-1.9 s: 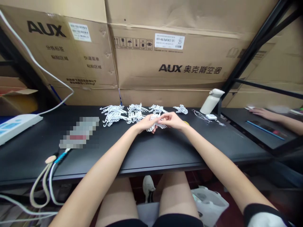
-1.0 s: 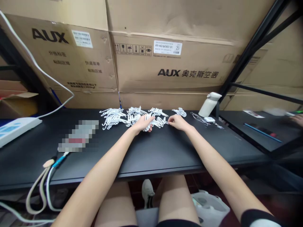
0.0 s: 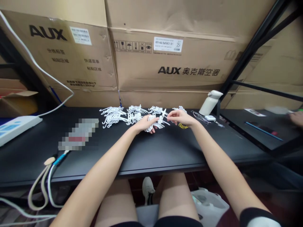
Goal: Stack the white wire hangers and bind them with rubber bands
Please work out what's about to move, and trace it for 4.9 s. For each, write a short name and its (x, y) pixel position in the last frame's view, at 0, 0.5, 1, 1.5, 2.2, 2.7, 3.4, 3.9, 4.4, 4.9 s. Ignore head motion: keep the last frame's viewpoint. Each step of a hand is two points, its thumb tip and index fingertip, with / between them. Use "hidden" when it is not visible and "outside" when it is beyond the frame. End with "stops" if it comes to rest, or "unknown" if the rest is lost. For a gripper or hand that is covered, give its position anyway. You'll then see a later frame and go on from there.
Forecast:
white wire hanger: hidden hidden hidden hidden hidden hidden (162, 120) (169, 114) (158, 117) hidden
right hand: (167, 119)/(168, 120) (164, 122)/(164, 124) (160, 122)/(161, 123) (158, 126)/(159, 128) (158, 126)/(161, 129) (167, 112)/(166, 115) (165, 121)/(165, 123) (171, 114)/(173, 116) (160, 117)/(162, 119) (159, 117)/(160, 119)

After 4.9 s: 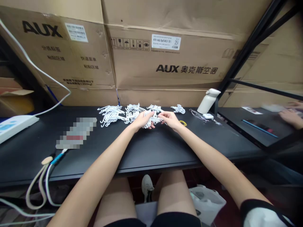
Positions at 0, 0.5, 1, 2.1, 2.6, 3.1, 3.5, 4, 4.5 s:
white wire hanger: hidden hidden hidden hidden (157, 119) (163, 109) (160, 115) (158, 118) hidden
left hand: (155, 112)/(153, 117) (157, 114)/(155, 119) (158, 113)/(157, 117) (155, 111)/(153, 116) (155, 112)/(153, 117) (160, 116)/(156, 118) stops
right hand: (157, 116)/(158, 118) (158, 119)/(157, 119) (158, 117)/(156, 117) (163, 112)/(163, 114) (162, 120)/(161, 122) (165, 111)/(165, 112) (162, 118)/(162, 119) (160, 120)/(159, 121) (158, 119)/(158, 121)

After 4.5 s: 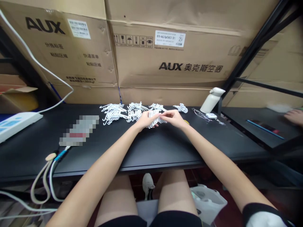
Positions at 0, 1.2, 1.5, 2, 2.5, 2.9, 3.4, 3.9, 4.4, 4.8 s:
bunch of white wire hangers: (154, 119) (150, 118) (152, 119) (153, 119) (153, 118) (153, 119) (145, 114) (150, 116) stops
white wire hanger: hidden hidden hidden hidden hidden hidden (156, 117) (165, 107) (162, 112) (162, 113)
left hand: (162, 114)/(160, 117) (158, 112)/(156, 116) (160, 114)/(158, 118) (160, 113)/(159, 117) (160, 113)/(157, 115) (161, 116)/(158, 119) (151, 107)/(151, 110) (157, 110)/(154, 114) (160, 111)/(157, 115) (160, 111)/(156, 115)
right hand: (160, 118)/(160, 119) (170, 117)/(170, 117) (167, 117)/(167, 117) (168, 118)/(167, 117) (165, 120)/(163, 119) (164, 122)/(162, 121) (161, 119)/(161, 118) (167, 113)/(168, 113) (166, 117)/(167, 117) (167, 118)/(167, 119)

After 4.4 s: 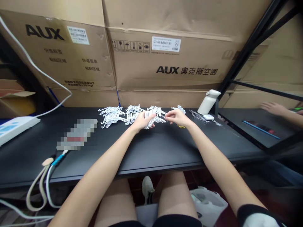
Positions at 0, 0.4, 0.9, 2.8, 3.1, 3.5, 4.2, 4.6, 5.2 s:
bunch of white wire hangers: (150, 119) (150, 120) (151, 120) (155, 123) (156, 124) (154, 124) (155, 124) (154, 124) (149, 121)
left hand: (158, 114)/(155, 117) (158, 114)/(154, 118) (159, 115)/(155, 118) (161, 126)/(159, 118) (162, 129)/(158, 123) (160, 129)/(158, 124) (162, 122)/(158, 126) (162, 125)/(157, 126) (155, 114)/(156, 116)
right hand: (165, 119)/(165, 120) (165, 120)/(165, 121) (163, 122)/(163, 123) (157, 127)/(160, 129) (157, 128)/(163, 127) (160, 130)/(161, 127) (160, 129)/(162, 123) (159, 129)/(162, 127) (156, 124)/(158, 113)

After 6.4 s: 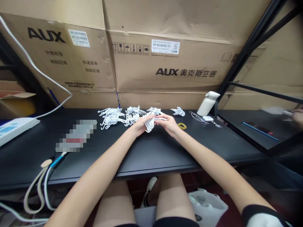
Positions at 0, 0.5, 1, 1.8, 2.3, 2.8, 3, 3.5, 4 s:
yellow rubber band: hidden hidden (181, 125) (177, 122) (165, 123) (154, 125) (157, 126) hidden hidden
right hand: (155, 122)/(156, 118) (153, 122)/(154, 119) (180, 123)/(183, 124) (177, 117)/(175, 118) (154, 129)/(155, 121) (155, 129)/(157, 127) (158, 131)/(160, 128) (156, 126)/(157, 128) (157, 125)/(159, 128)

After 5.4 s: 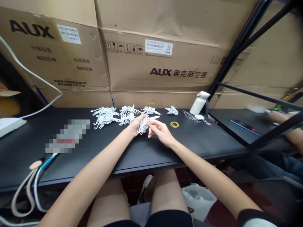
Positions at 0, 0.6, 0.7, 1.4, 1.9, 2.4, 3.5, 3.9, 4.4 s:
bunch of white wire hangers: (144, 124) (146, 125) (146, 127) (149, 129) (151, 128) (153, 128) stops
yellow rubber band: hidden (154, 130) (156, 125) (155, 122) (158, 127) hidden hidden hidden hidden
left hand: (149, 116)/(148, 119) (151, 118)/(153, 119) (153, 120)/(154, 121) (155, 122)/(158, 121) (159, 129)/(158, 125) (160, 133)/(156, 125) (158, 135)/(159, 129) (155, 138)/(158, 125) (155, 138)/(158, 126)
right hand: (150, 126)/(147, 126) (163, 121)/(157, 119) (164, 119)/(161, 117) (166, 118)/(163, 113) (158, 121)/(158, 120) (156, 122)/(156, 120) (148, 129)/(146, 122) (149, 129)/(149, 126) (150, 132)/(152, 125)

